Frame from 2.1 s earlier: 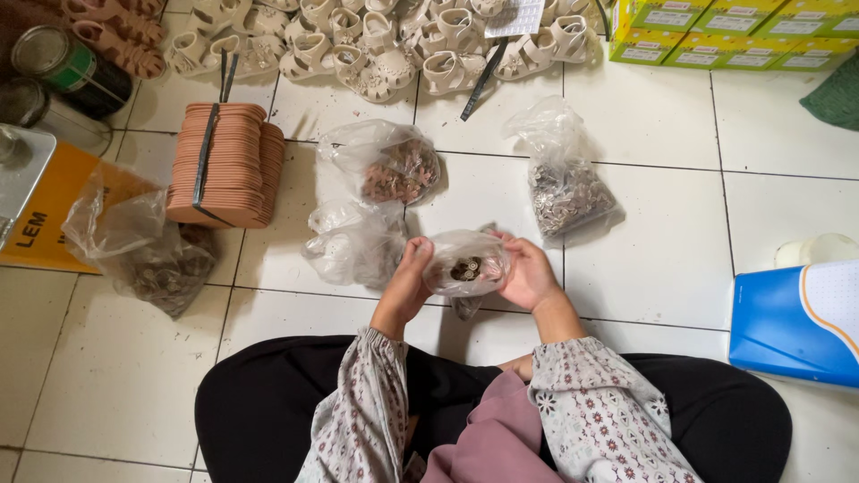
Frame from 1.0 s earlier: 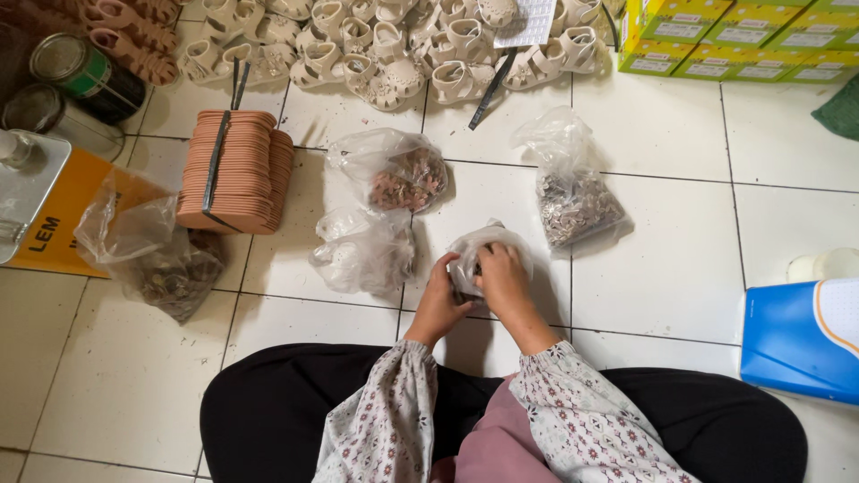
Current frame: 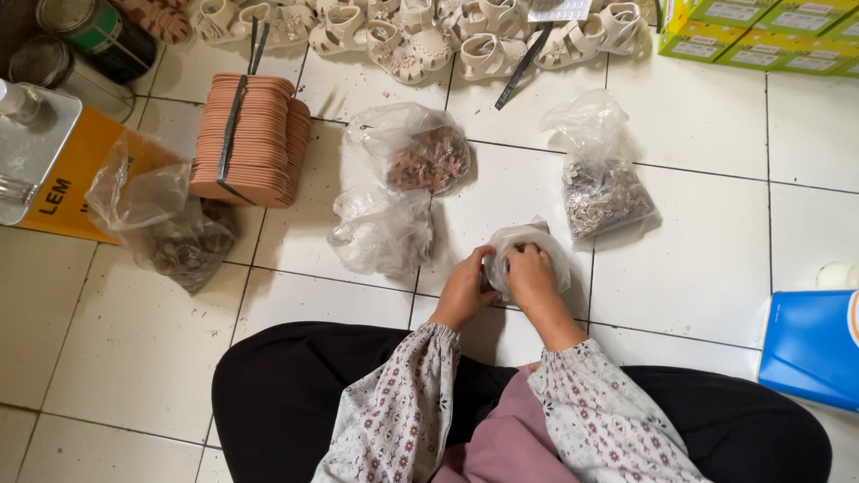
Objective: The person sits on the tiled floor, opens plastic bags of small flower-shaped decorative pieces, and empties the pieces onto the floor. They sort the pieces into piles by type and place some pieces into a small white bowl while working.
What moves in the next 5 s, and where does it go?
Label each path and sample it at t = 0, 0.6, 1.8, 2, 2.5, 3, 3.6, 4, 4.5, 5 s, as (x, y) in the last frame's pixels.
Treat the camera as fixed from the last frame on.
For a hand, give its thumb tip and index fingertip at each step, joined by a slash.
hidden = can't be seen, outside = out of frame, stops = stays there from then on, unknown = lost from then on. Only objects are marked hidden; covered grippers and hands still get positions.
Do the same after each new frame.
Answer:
plastic bag of round beige pieces: (523, 260) (628, 278) (647, 290) stops
plastic bag of grey flower pieces: (601, 184) (601, 184) (601, 184) (601, 184) (601, 184) (601, 184) (601, 184) (642, 175) (627, 188) (566, 220)
handful of round beige pieces: hidden hidden (469, 254) (472, 254) (487, 261) (486, 261) (503, 277) stops
left hand: (497, 297)/(493, 251) (523, 320)/(535, 285) (470, 274)/(463, 240) (469, 274)/(463, 243) (478, 287)/(458, 239) (480, 278)/(475, 240) (484, 273)/(477, 233) (416, 306)/(412, 283) (375, 265)/(333, 221) (376, 260)/(346, 219)
right hand: (509, 269)/(506, 249) (644, 258)/(641, 250) (475, 264)/(462, 255) (475, 270)/(467, 254) (499, 288)/(509, 226) (498, 270)/(477, 230) (561, 243)/(537, 197) (656, 176)/(665, 175) (684, 191)/(707, 178) (520, 246)/(508, 231)

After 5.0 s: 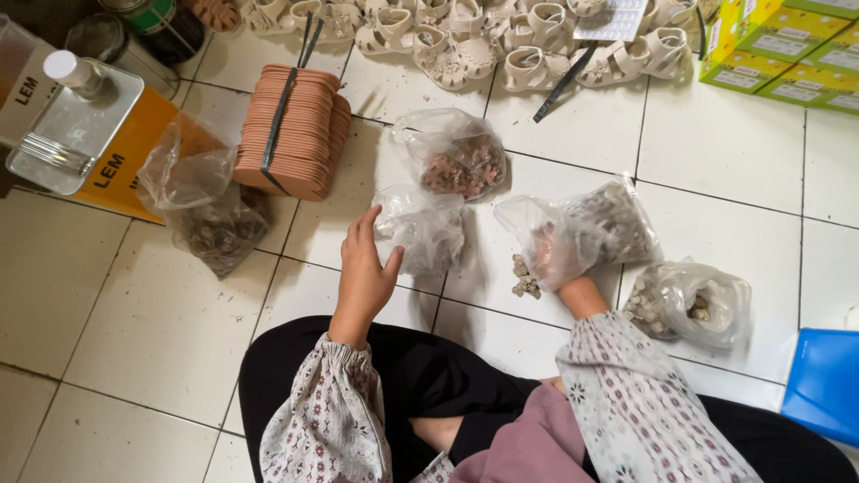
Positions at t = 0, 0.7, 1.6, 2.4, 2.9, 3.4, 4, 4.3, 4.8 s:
plastic bag of round beige pieces: (685, 305) (685, 305) (685, 305) (685, 305) (659, 302) (465, 305) (275, 250) (276, 258) (276, 258)
plastic bag of pink flower pieces: (452, 157) (455, 162) (429, 206) (212, 268) (194, 274) (182, 286) (182, 286) (182, 286) (203, 276)
crumpled cloudy plastic bag of pieces: (421, 233) (422, 235) (425, 252) (178, 315) (176, 315) (159, 326) (159, 326) (159, 326) (186, 309)
left hand: (402, 251)/(377, 208) (401, 240)/(370, 202) (425, 233)/(383, 193) (147, 265)/(167, 249) (137, 295)/(84, 269) (436, 357)/(407, 279) (258, 258)/(221, 237) (135, 365)/(67, 374) (241, 319)/(195, 308)
right hand: (540, 250)/(529, 234) (456, 194)/(464, 137) (435, 190)/(431, 183) (652, 249)/(665, 217) (682, 305)/(687, 260) (513, 296)/(479, 245) (497, 279)/(494, 237) (506, 272)/(503, 240) (510, 274)/(505, 243)

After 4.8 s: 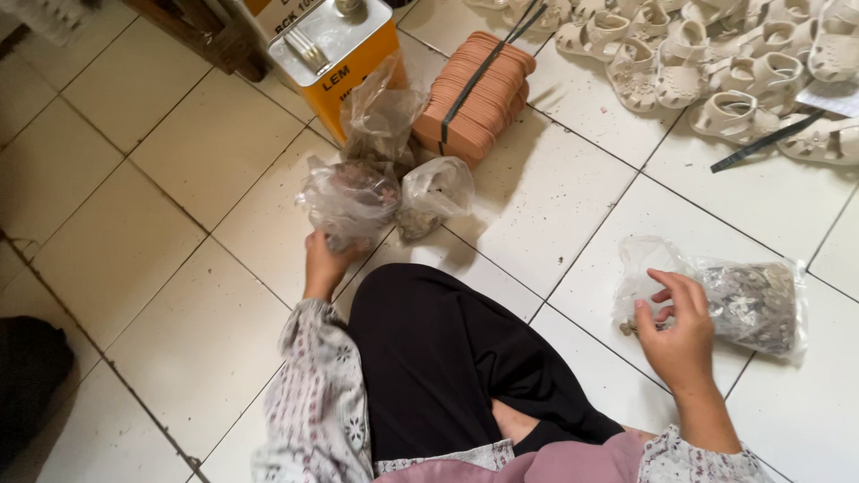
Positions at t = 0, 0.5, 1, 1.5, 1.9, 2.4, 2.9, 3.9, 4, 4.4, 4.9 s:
plastic bag of grey flower pieces: (738, 305) (735, 306) (732, 308) (663, 270) (598, 266) (579, 269) (577, 269) (575, 271) (575, 266) (572, 250) (528, 212)
handful of grey flower pieces: hidden hidden hidden hidden hidden hidden hidden hidden hidden (646, 243) (575, 294)
left hand: (370, 241)/(336, 217) (506, 219)/(496, 179) (559, 299)/(563, 281) (580, 269)/(572, 247) (564, 233)/(559, 218) (565, 240)/(558, 224) (568, 238)/(557, 226) (536, 301)/(550, 213) (555, 302)/(568, 217) (552, 270)/(552, 238) (504, 227)/(489, 205)
right hand: (645, 304)/(655, 272) (646, 310)/(671, 281) (705, 339)/(725, 308) (706, 303)/(695, 283) (746, 323)/(733, 293) (629, 322)/(621, 294) (630, 270)/(612, 266) (564, 274)/(573, 245) (566, 268)/(567, 239) (619, 248)/(623, 237) (571, 298)/(573, 284)

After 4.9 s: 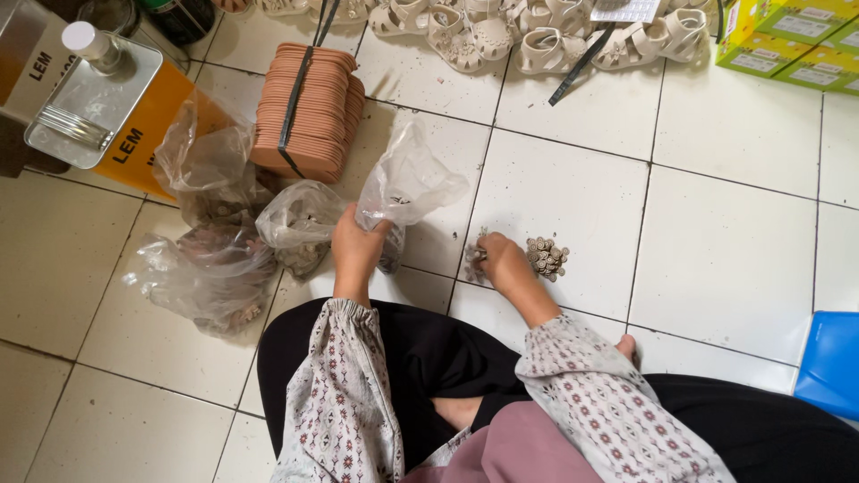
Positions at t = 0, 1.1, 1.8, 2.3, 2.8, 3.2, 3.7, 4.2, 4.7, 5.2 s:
plastic bag of grey flower pieces: (397, 201) (315, 215) (329, 211) (338, 217) (308, 225) (326, 223) stops
blue and white metal glue can: (831, 364) (831, 364) (831, 364) (831, 364) outside outside outside (840, 341) (789, 310) (789, 310)
small white plastic bowl: outside outside outside outside outside outside (852, 308) (809, 301) (613, 332) (499, 306)
round cream plastic lid: hidden hidden hidden hidden outside outside outside outside (741, 353) (521, 301)
left hand: (387, 222)/(366, 206) (256, 204)/(239, 197) (275, 226)/(263, 210) (373, 211)/(368, 197) (397, 223)/(396, 210) (673, 324)/(720, 244) (721, 348)/(752, 247) (700, 359)/(720, 247) (638, 409)/(622, 255) (531, 353)/(521, 273)
right hand: (476, 262)/(474, 248) (460, 274)/(460, 245) (351, 226)/(332, 197) (720, 290)/(747, 246) unknown

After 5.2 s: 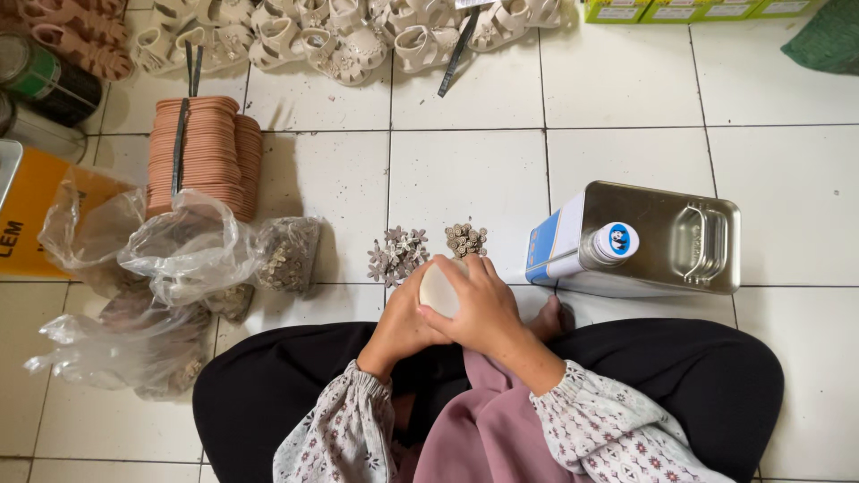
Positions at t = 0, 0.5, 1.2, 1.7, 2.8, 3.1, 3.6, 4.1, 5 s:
blue and white metal glue can: (638, 241) (638, 241) (638, 241) (638, 241) (638, 241) (638, 241) (638, 241) (638, 241) (739, 243)
small white plastic bowl: (440, 293) (436, 285) (433, 268) (431, 268) (459, 296) stops
round cream plastic lid: (443, 284) (504, 254) (485, 281) hidden (522, 273) (513, 250) stops
handful of round beige pieces: (466, 240) (466, 240) (466, 240) (466, 240) (466, 240) (466, 240) (461, 243) (461, 213) (456, 206)
handful of grey flower pieces: (399, 255) (399, 255) (399, 255) (399, 255) (407, 252) (407, 251) (405, 224) (405, 215) (399, 211)
left hand: (464, 330)/(442, 257) (455, 325)/(427, 243) (448, 289)/(414, 240) (448, 302)/(412, 242) (391, 269)/(393, 243) (436, 281)/(428, 234) (434, 232)/(425, 208) (428, 216)/(420, 193) (457, 290)/(463, 272)
right hand: (422, 309)/(437, 253) (494, 284)/(486, 225) (478, 295)/(476, 257) (487, 326)/(468, 278) (510, 255)/(507, 236) (481, 233)/(474, 215) (452, 269)/(434, 236) (438, 223)/(434, 198) (691, 217)/(686, 214)

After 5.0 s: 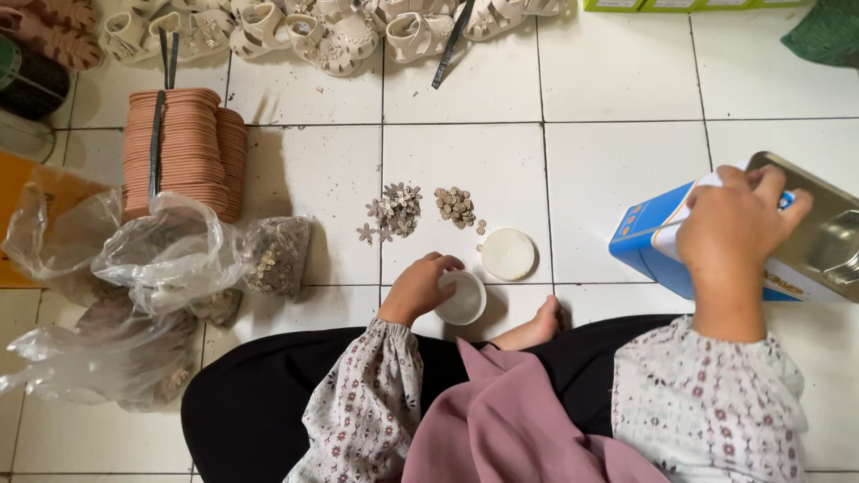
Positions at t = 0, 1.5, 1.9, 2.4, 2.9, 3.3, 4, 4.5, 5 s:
blue and white metal glue can: (745, 239) (720, 229) stops
small white plastic bowl: (459, 297) (437, 270) stops
round cream plastic lid: (507, 254) (532, 258) (542, 255) stops
single grey flower piece: hidden hidden hidden (416, 223) (410, 224) (426, 218) (405, 239) stops
left hand: (455, 287)/(460, 269) (397, 247)/(394, 230) (340, 255)/(349, 247) (381, 242)/(387, 237) (411, 231)/(404, 219) (395, 225)/(393, 214) (396, 242)/(398, 237) stops
right hand: (695, 211)/(689, 208) (519, 270)/(517, 215) (396, 239)/(401, 224) (411, 221)/(412, 219) (405, 217)/(405, 218) (429, 209)/(427, 209) (443, 302)/(445, 269) (446, 311)/(446, 271) (447, 318)/(447, 270)

